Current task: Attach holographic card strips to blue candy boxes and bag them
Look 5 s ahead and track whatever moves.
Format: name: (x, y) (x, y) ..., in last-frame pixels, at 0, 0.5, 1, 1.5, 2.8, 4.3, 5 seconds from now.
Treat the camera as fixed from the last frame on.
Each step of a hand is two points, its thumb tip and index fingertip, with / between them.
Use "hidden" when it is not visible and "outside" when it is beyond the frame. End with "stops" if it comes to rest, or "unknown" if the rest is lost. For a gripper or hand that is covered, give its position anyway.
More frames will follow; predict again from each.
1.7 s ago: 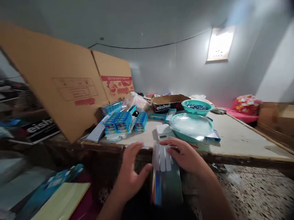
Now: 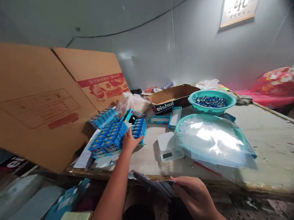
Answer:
holographic sticker sheet: (158, 188) (159, 212) (145, 214) outside (149, 142) (159, 144) (159, 144)
single-row tray of blue candy boxes: (139, 130) (139, 134) (140, 145) stops
holographic strip: hidden hidden hidden hidden (115, 186) (135, 150) (137, 154)
left hand: (142, 136)/(130, 127) (142, 141)/(134, 133) (145, 184)/(147, 169) outside/(134, 209) (109, 192)/(106, 193) (132, 149)/(130, 151) (133, 150)/(125, 144)
right hand: (174, 186)/(169, 182) (181, 197)/(177, 192) (148, 200)/(147, 192) outside/(133, 218) (171, 133)/(175, 127) (137, 149)/(139, 151) (140, 152)/(147, 151)

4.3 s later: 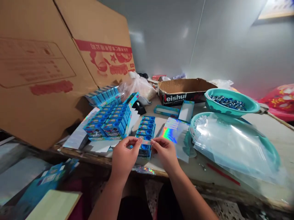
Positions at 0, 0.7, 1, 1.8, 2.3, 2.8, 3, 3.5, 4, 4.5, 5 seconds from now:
holographic sticker sheet: (175, 138) (175, 138) (175, 138) (168, 164) (151, 204) (159, 202) (159, 198) outside outside (150, 213) (149, 214)
left hand: (142, 140)/(139, 142) (141, 140)/(131, 133) (134, 144)/(130, 140) (152, 173)/(143, 157) (137, 184)/(136, 169) (151, 175)/(153, 165) (149, 179)/(152, 177) (127, 207)/(120, 176) outside/(121, 181) (122, 199)/(118, 174) (120, 202)/(126, 194)
right hand: (150, 141)/(150, 144) (149, 145)/(155, 144) (159, 160)/(161, 155) (158, 205)/(149, 190) (157, 169)/(152, 163) (157, 172)/(153, 165) (160, 173)/(157, 165) outside (161, 212)/(154, 192) (167, 198)/(166, 204) (167, 204)/(161, 209)

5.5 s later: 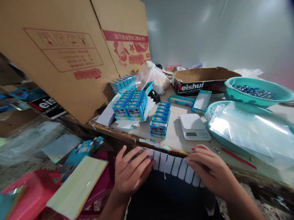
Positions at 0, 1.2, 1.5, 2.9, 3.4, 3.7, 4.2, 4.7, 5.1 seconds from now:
holographic sticker sheet: (171, 172) (195, 121) (195, 121) (195, 121) (188, 123) (186, 111) (181, 155) (169, 168) (168, 176)
holographic strip: hidden (147, 143) (157, 139) (160, 119) stops
left hand: (147, 162)/(150, 160) (139, 141)/(134, 137) (152, 130)/(150, 129) (154, 116)/(150, 113) unknown
right hand: (190, 161)/(186, 164) (157, 138)/(157, 129) (159, 138)/(160, 129) (169, 122)/(173, 131) (205, 120)/(206, 112) (209, 118)/(200, 115) (210, 140)/(196, 135) (172, 150)/(158, 148) (172, 153)/(162, 160)

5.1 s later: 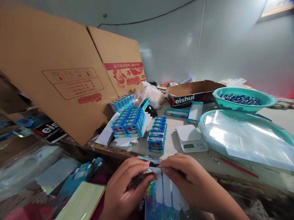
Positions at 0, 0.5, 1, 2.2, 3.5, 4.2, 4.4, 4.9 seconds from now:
holographic sticker sheet: (164, 194) (170, 182) (192, 128) (198, 135) (192, 142) (165, 155) (166, 158) (159, 153)
holographic strip: hidden (149, 174) hidden (160, 128) (157, 128) stops
left hand: (150, 176)/(149, 169) (144, 190)/(147, 190) unknown
right hand: (163, 168)/(155, 176) (168, 150)/(159, 147) (185, 108)/(183, 107) (164, 127)/(167, 128) (205, 134)/(204, 131) (185, 138)/(185, 138) (185, 136)/(183, 136) (183, 140)/(179, 130)

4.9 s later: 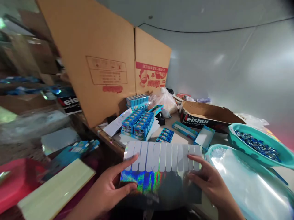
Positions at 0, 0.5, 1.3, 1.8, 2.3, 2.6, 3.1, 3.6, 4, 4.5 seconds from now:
holographic sticker sheet: (161, 172) (168, 173) (162, 185) (150, 189) (140, 192) (147, 217) (147, 216) (148, 206) (151, 212) (147, 214)
left hand: (135, 182)/(135, 157) (134, 170)/(119, 144) (122, 166)/(124, 171) unknown
right hand: (189, 171)/(187, 157) (204, 177)/(226, 175) (205, 192)/(197, 193) unknown

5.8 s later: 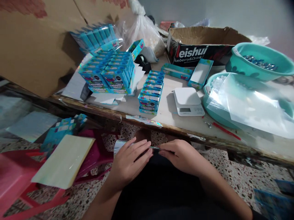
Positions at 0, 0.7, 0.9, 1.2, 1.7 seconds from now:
holographic sticker sheet: (153, 149) (158, 152) (159, 152) (158, 151) (145, 142)
left hand: (147, 155)/(153, 151) (155, 153)/(158, 150) (154, 154)/(159, 149) (151, 155)/(159, 153) (150, 166)/(155, 167)
right hand: (160, 152)/(160, 158) (165, 152)/(163, 155) (167, 154)/(164, 157) (166, 152)/(162, 154) (170, 143)/(165, 143)

